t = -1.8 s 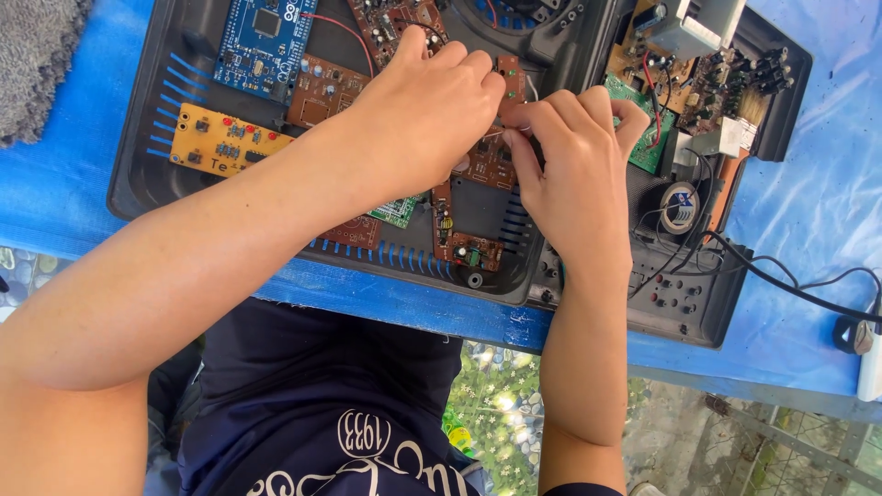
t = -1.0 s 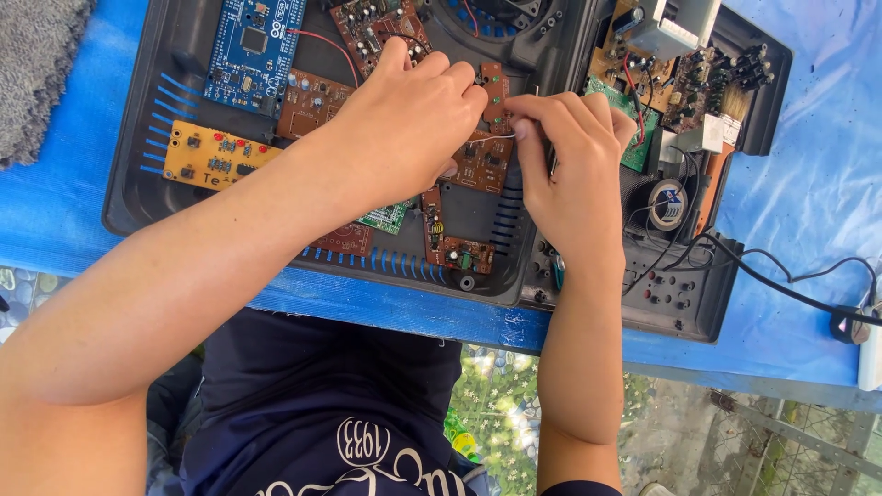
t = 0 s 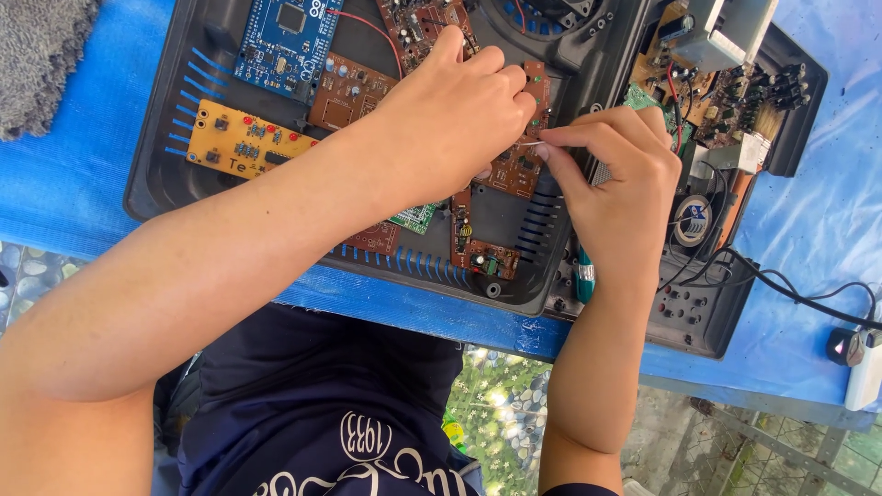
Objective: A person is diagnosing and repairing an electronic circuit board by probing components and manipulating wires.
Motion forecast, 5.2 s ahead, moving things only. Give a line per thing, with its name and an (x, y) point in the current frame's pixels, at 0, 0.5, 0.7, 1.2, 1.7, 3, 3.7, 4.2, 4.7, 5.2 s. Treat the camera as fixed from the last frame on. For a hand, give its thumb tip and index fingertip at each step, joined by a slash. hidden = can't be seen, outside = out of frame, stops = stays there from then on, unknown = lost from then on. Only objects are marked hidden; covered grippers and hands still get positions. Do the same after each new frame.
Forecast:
left hand: (466, 137)/(498, 115) (468, 135)/(503, 112) (471, 134)/(505, 111) (468, 136)/(507, 109) (468, 136)/(511, 106) (470, 143)/(513, 109) (473, 135)/(512, 108) (480, 167)/(499, 114) (481, 168)/(500, 111) (481, 160)/(507, 106)
right hand: (539, 140)/(543, 139) (554, 137)/(552, 143) (557, 141)/(548, 143) (549, 144)/(549, 149) (559, 138)/(553, 150) (554, 148)/(543, 155) (554, 158)/(550, 168) (550, 158)/(553, 162) (552, 157)/(547, 147) (555, 152)/(555, 150)

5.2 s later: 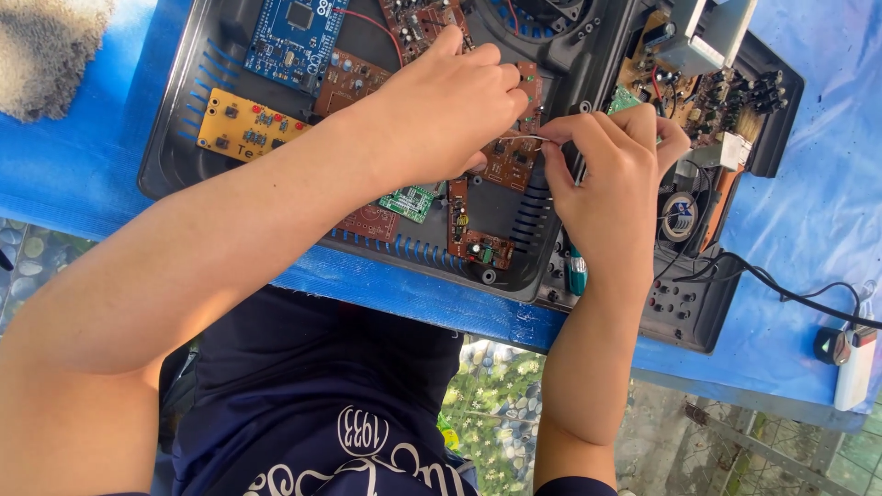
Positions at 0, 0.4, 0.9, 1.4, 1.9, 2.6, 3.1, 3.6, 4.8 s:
thin white wire: (525, 136) (528, 135) (548, 135) (546, 129) (545, 120) (539, 128) (535, 133) (529, 131) (527, 129)
left hand: (478, 154)/(503, 102) (480, 126)/(512, 96) (511, 139)/(497, 162) (505, 138)/(501, 158) (511, 139)/(511, 149) (541, 135)/(528, 118) (508, 163)/(489, 112) (501, 162)/(482, 121) (501, 163)/(481, 122)
right hand: (548, 143)/(548, 140) (542, 144)/(539, 142) (554, 142)/(560, 127) (562, 138)/(566, 123) (545, 152)/(557, 124) (558, 140)/(561, 138) (555, 138)/(555, 120) (552, 137)/(546, 121) (539, 139)/(542, 120)

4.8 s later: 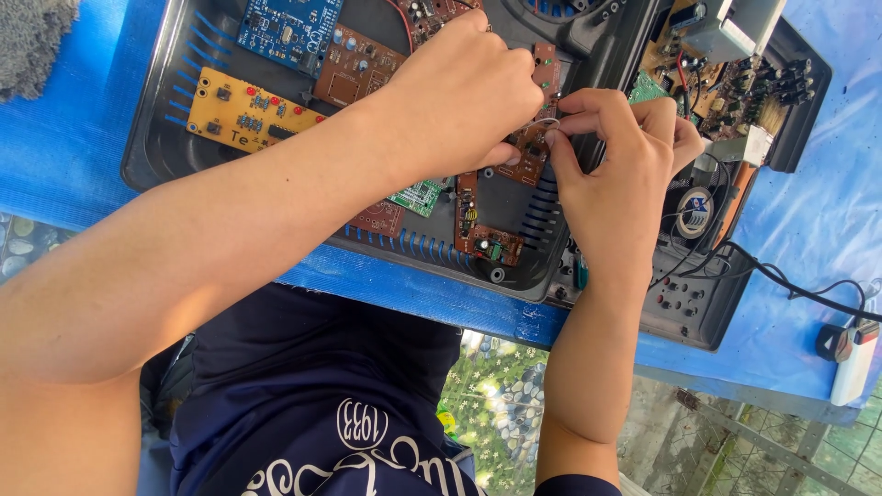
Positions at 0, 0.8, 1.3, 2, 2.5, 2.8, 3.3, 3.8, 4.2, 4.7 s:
left hand: (513, 153)/(493, 109) (511, 155)/(497, 109) (513, 155)/(499, 109) (513, 156)/(498, 108) (512, 156)/(500, 106) (513, 156)/(503, 103) (513, 156)/(504, 105) (514, 156)/(498, 107) (551, 130)/(525, 98) (587, 78)/(558, 90)
right hand: (557, 130)/(562, 110) (562, 140)/(559, 131) (565, 135)/(560, 127) (571, 141)/(560, 132) (600, 134)/(565, 125) (595, 133)/(562, 122) (590, 136)/(554, 106) (621, 110)/(609, 79) (742, 126)/(696, 104) (714, 115)/(686, 98)

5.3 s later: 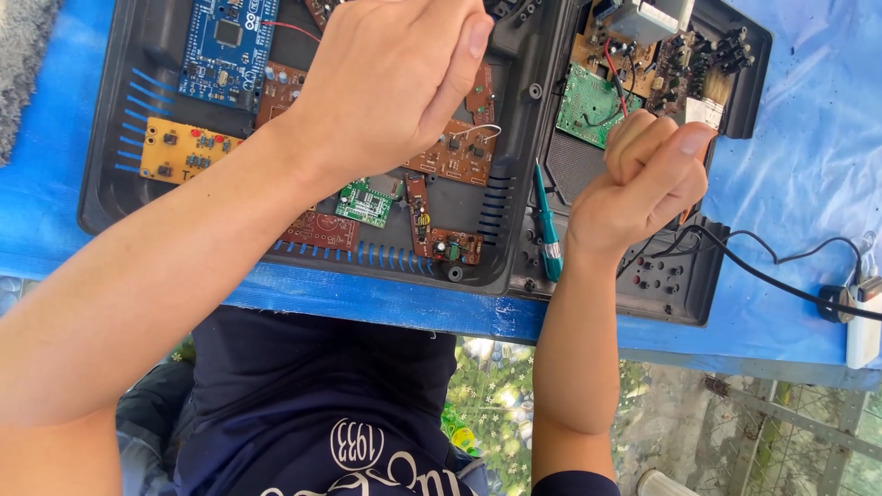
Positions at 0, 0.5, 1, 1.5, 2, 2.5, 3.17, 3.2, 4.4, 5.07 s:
left hand: (476, 26)/(463, 43) (461, 44)/(475, 48) (460, 124)/(490, 121) (460, 174)/(448, 115) (452, 165)/(454, 107) (454, 158)/(451, 84) (454, 159)/(429, 105) stops
right hand: (694, 142)/(630, 196) (685, 194)/(619, 209) (619, 323)/(581, 324) (517, 144)/(520, 122) (502, 105)/(499, 103) (490, 90)/(487, 91) (494, 85)/(492, 88) (496, 83)/(494, 86) (483, 91)/(487, 98) (501, 80)/(507, 93)

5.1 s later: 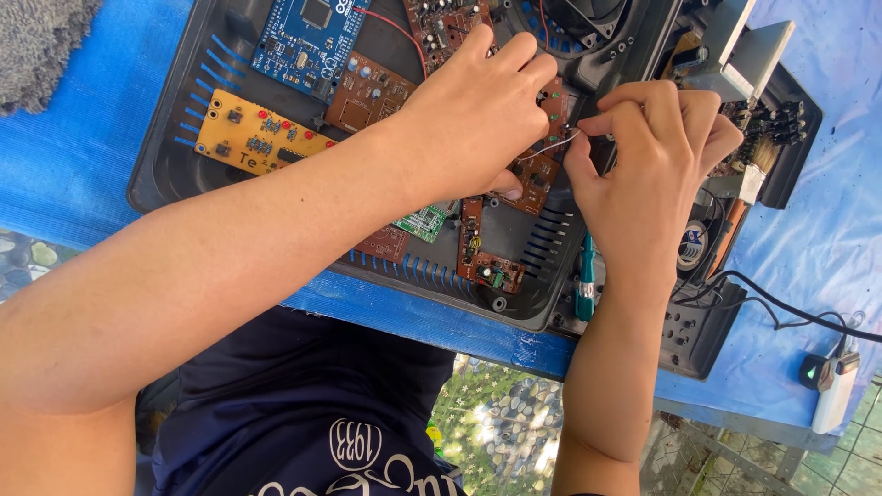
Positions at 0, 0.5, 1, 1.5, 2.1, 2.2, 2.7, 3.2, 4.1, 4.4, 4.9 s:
thin white wire: (550, 147) (556, 165) (569, 174) (558, 154) (559, 153) (561, 154) (558, 167) stops
small brown circuit board with green LEDs: (555, 107) (555, 107) (555, 107) (557, 111) (565, 94) (567, 102) (599, 42) (597, 45) (600, 80) (598, 90) (600, 79)
left hand: (514, 188)/(504, 122) (507, 78)/(536, 77) (536, 93)/(581, 57) (550, 113)/(602, 35) (559, 108)/(561, 94) (557, 115)/(565, 88) (561, 48)/(578, 26) (582, 38)/(590, 35) (558, 83)/(554, 84) (549, 100)/(558, 97) (565, 90)/(561, 90)
right hand: (586, 121)/(594, 137) (579, 142)/(580, 149) (588, 143)/(588, 154) (583, 123)/(585, 142) (583, 116)/(580, 128) (590, 121)/(583, 132) (589, 144)/(576, 143) (583, 141)/(567, 134) (581, 132)/(611, 141) (588, 130)/(610, 143) (579, 139)/(604, 130)

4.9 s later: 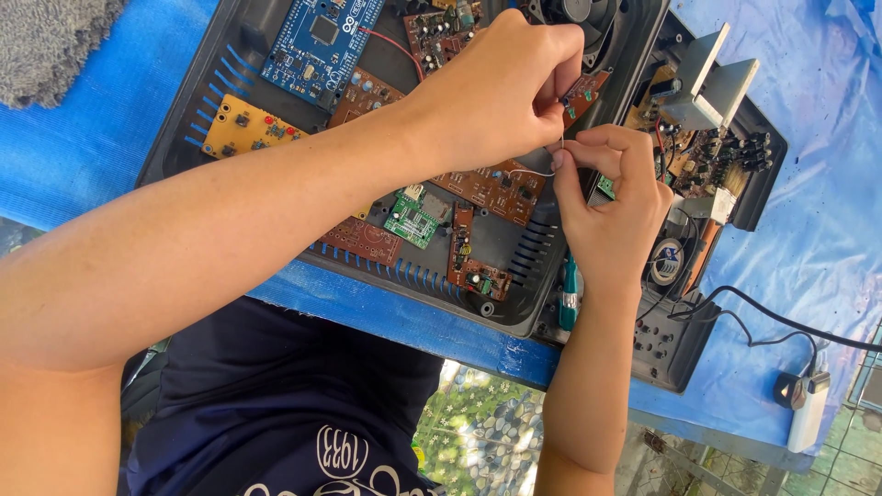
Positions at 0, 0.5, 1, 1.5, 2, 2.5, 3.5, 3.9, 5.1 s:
small brown circuit board with green LEDs: (582, 98) (589, 113) (590, 104) (588, 102) (563, 126) (556, 140) (557, 150) (552, 157) (542, 164)
left hand: (550, 106)/(546, 104) (546, 113)/(554, 116) (553, 109)/(553, 112) (553, 107)/(553, 110) (547, 128)/(565, 108) (541, 125)/(549, 98) (545, 133)/(548, 111) (529, 116)/(550, 110) (536, 135)/(543, 116)
right hand: (563, 150)/(584, 142) (566, 148)/(576, 151) (592, 146)/(582, 144) (566, 155)/(565, 188) (598, 146)/(578, 156) (613, 139)/(587, 151) (604, 152)/(584, 155) (520, 212)/(567, 156) (511, 213)/(545, 165)

